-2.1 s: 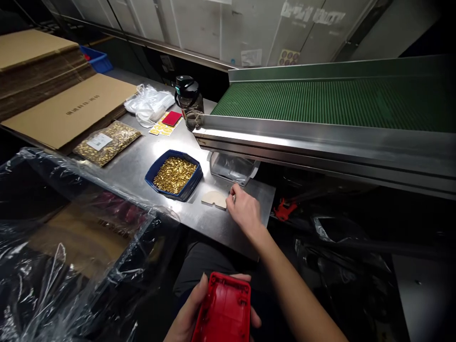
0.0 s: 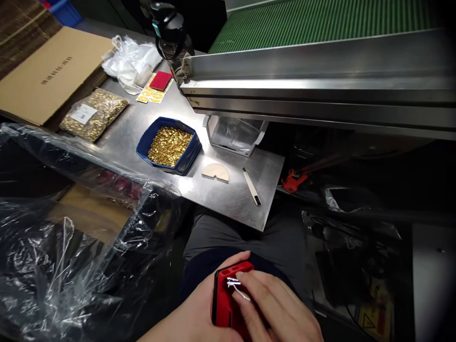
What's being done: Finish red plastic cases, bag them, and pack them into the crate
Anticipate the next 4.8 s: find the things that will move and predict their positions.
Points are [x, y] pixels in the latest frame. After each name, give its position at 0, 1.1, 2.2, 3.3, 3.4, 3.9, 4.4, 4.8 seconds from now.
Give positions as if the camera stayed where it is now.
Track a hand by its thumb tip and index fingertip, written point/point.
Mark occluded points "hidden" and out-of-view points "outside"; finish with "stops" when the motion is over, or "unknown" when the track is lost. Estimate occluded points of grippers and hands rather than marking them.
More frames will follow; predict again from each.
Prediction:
red plastic case with black rim: [229, 299] [243, 312] [241, 314] [246, 310] [246, 310] [242, 298] stops
metal nail clipper: [237, 287] [291, 257] [243, 274] [246, 272] [246, 272] [259, 283] [238, 300] [240, 299]
left hand: outside/[249, 260] [243, 319]/[249, 254] [242, 312]/[255, 258] [251, 308]/[256, 258] [252, 308]/[256, 259] [243, 339]/[242, 246] outside/[241, 247] outside/[242, 250]
right hand: [248, 292]/[239, 279] [282, 266]/[284, 249] [267, 291]/[254, 283] [261, 284]/[253, 274] [263, 284]/[254, 277] [263, 298]/[256, 277] [245, 316]/[233, 296] [251, 310]/[237, 304]

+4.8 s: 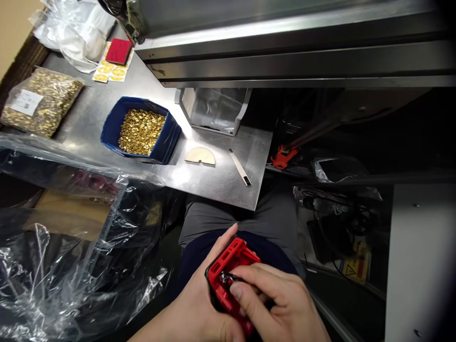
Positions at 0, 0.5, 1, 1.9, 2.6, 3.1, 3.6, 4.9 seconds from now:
red plastic case with black rim: [232, 278] [232, 280] [232, 279] [232, 277] [230, 272] [230, 271] [227, 279] [220, 258]
metal nail clipper: [229, 279] [230, 281] [234, 282] [228, 283] [225, 282] [223, 278] [267, 209] [221, 168]
right hand: [241, 288]/[226, 286] [241, 293]/[225, 280] [246, 287]/[230, 293] [233, 293]/[221, 278] [229, 287]/[216, 286] [228, 281]/[220, 299] [263, 214]/[264, 207] [248, 218]/[242, 220]

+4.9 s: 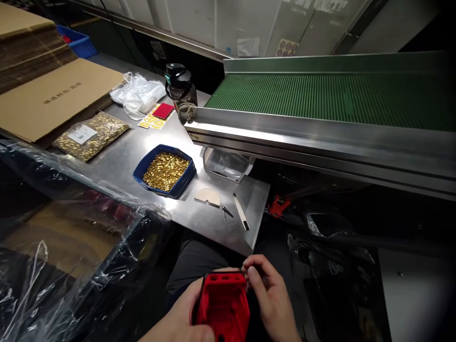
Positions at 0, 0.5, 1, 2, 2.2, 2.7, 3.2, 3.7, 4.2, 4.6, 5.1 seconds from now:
red plastic case with black rim: [224, 306] [238, 339] [242, 337] [233, 277] [231, 279] [219, 280] [202, 316] [186, 332] [206, 333] [213, 333] [214, 335]
semicircular wooden scraper: [208, 197] [208, 197] [208, 197] [208, 197] [208, 197] [208, 197] [208, 197] [208, 196] [213, 262] outside outside
right hand: [250, 266]/[243, 267] [264, 283]/[244, 301] [252, 309]/[235, 303] [231, 268]/[220, 269] [215, 284]/[208, 285] [225, 264]/[221, 276] [223, 243]/[220, 249] [206, 206]/[210, 199] unknown

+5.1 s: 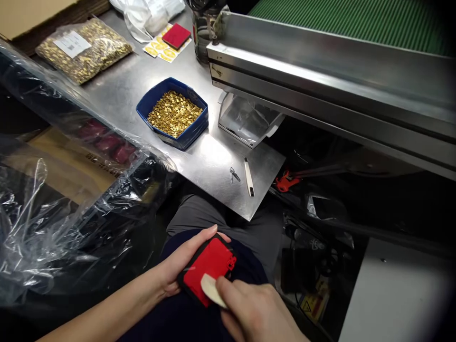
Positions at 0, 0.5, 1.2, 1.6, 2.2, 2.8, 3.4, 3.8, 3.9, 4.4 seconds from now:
red plastic case with black rim: [209, 271] [205, 270] [206, 269] [207, 269] [206, 268] [201, 266] [204, 268] [203, 268] [203, 264] [178, 246]
semicircular wooden scraper: [214, 291] [218, 294] [224, 271] [212, 282] [212, 268] [217, 261] [227, 265] [216, 284] [210, 256] [213, 164]
slim white utility knife: [249, 177] [249, 177] [249, 177] [249, 177] [249, 177] [249, 177] [249, 177] [249, 177] [249, 177] [249, 162]
left hand: [215, 226]/[228, 240] [213, 225]/[225, 239] [214, 225]/[225, 239] [213, 226]/[223, 239] [211, 224]/[221, 237] [207, 224]/[219, 237] [208, 226]/[219, 237] [209, 227]/[219, 234] [207, 225]/[218, 233] [175, 217]/[189, 216]
right hand: [229, 309]/[216, 295] [230, 299]/[218, 288] [229, 293]/[220, 289] [229, 290]/[222, 289] [225, 286]/[220, 286] [225, 284]/[219, 281] [231, 283]/[226, 279] [224, 287]/[220, 282] [219, 272]/[218, 266] [254, 166]/[252, 161]

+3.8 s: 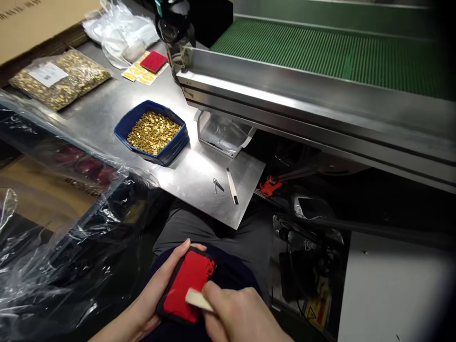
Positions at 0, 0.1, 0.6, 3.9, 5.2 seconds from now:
red plastic case with black rim: [187, 285] [187, 280] [163, 265] [219, 222] [213, 187]
semicircular wooden scraper: [200, 300] [192, 270] [193, 178] stops
slim white utility knife: [232, 186] [232, 186] [230, 172] [231, 185] [231, 185]
left hand: [191, 240]/[203, 247] [189, 238]/[202, 245] [158, 235]/[174, 232] [209, 204]/[215, 209] [232, 131]/[228, 131]
right hand: [208, 302]/[204, 297] [201, 287]/[201, 280] [233, 176]/[231, 170] [232, 225]/[224, 226] [236, 225]/[234, 236]

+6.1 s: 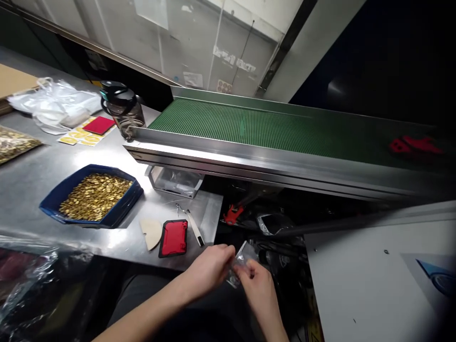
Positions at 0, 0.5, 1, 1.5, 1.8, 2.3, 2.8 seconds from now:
red plastic case with black rim: [174, 237] [174, 237] [171, 239] [182, 263] [168, 323] [184, 301] [190, 303]
small clear plastic bag: [241, 263] [220, 267] [139, 335] [153, 313] [149, 316] [177, 297] [177, 301]
left hand: [226, 267]/[230, 266] [204, 258]/[204, 264] [133, 333]/outside [141, 299]/outside [147, 296]/[138, 338] [157, 311]/[167, 306] [184, 321]/[185, 332]
right hand: [236, 265]/[246, 280] [230, 275]/[232, 282] [170, 246]/[171, 220] [179, 279]/[193, 247] outside/[171, 307] [184, 319]/[192, 286] [186, 310]/[183, 284]

